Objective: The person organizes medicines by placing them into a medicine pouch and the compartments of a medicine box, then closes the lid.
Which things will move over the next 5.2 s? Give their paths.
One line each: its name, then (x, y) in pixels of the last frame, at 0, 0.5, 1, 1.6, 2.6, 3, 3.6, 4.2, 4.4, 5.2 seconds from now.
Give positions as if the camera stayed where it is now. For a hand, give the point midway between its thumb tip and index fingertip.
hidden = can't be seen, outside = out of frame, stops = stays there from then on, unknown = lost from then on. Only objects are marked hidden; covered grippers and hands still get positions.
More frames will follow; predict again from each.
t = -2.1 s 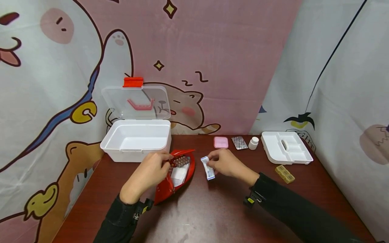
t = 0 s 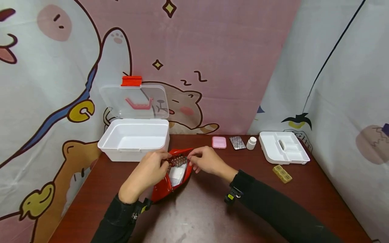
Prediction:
blister pack of orange capsules: (237, 142) (237, 142) hidden hidden hidden hidden (228, 157) (198, 163) (188, 164) (177, 167)
right hand: (190, 160) (212, 153) (230, 144) (232, 146) (237, 149) (239, 152) (231, 151) (203, 157) (192, 158) (183, 160)

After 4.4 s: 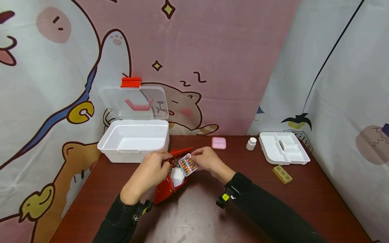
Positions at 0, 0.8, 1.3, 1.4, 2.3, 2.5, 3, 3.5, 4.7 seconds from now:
red zippered pouch: (173, 177) (173, 176) (173, 176) (173, 176) (172, 177) (172, 177) (173, 176) (173, 176) (171, 168)
blister pack of orange capsules: (188, 165) (177, 168) (177, 164) (177, 163) (176, 162) (176, 162) (179, 161) (179, 161) hidden
right hand: (192, 159) (183, 161) (186, 158) (185, 157) (182, 159) (182, 161) (193, 165) (192, 178) (178, 161)

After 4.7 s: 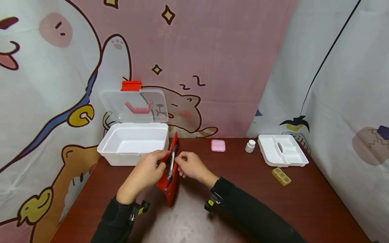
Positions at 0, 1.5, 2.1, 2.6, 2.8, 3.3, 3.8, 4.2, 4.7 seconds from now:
red zippered pouch: (171, 170) (173, 164) (175, 164) (178, 167) (177, 166) (177, 165) (175, 166) (174, 167) (179, 168)
left hand: (168, 157) (168, 180) (169, 181) (167, 187) (166, 186) (166, 184) (167, 188) (166, 188) (161, 193)
right hand: (177, 163) (165, 200) (165, 198) (171, 191) (173, 187) (175, 184) (174, 182) (183, 165) (199, 142)

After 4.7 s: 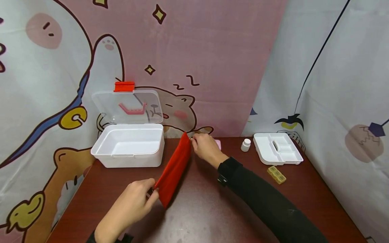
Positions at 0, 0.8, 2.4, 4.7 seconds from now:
red zippered pouch: (173, 169) (173, 168) (132, 140) (126, 146)
left hand: (155, 195) (163, 194) (104, 132) (117, 144)
right hand: (194, 142) (188, 148) (160, 137) (139, 149)

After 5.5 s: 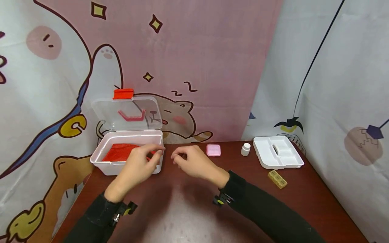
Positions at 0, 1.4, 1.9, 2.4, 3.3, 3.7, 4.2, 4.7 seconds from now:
white compartment tray: (278, 152) (278, 152) (277, 152) (278, 153) (269, 143) (229, 157) (210, 176) (209, 181)
left hand: (165, 152) (261, 170) (268, 167) (266, 167) (247, 162) (207, 178) (188, 195) (189, 202)
right hand: (174, 159) (291, 162) (306, 167) (307, 170) (301, 167) (257, 178) (238, 194) (236, 201)

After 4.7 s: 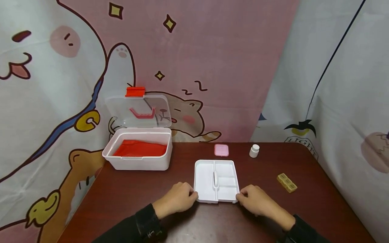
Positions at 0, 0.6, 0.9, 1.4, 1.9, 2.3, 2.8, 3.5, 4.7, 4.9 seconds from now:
small pink pill box: (221, 150) (221, 150) (221, 150) (221, 150) (221, 150) (221, 150) (220, 150) (217, 148) (201, 184) (201, 187)
left hand: (195, 200) (197, 171) stops
right hand: (243, 202) (240, 178) (239, 175) (239, 180) (241, 176) (237, 158) (223, 151) (218, 150) (203, 188) (203, 191)

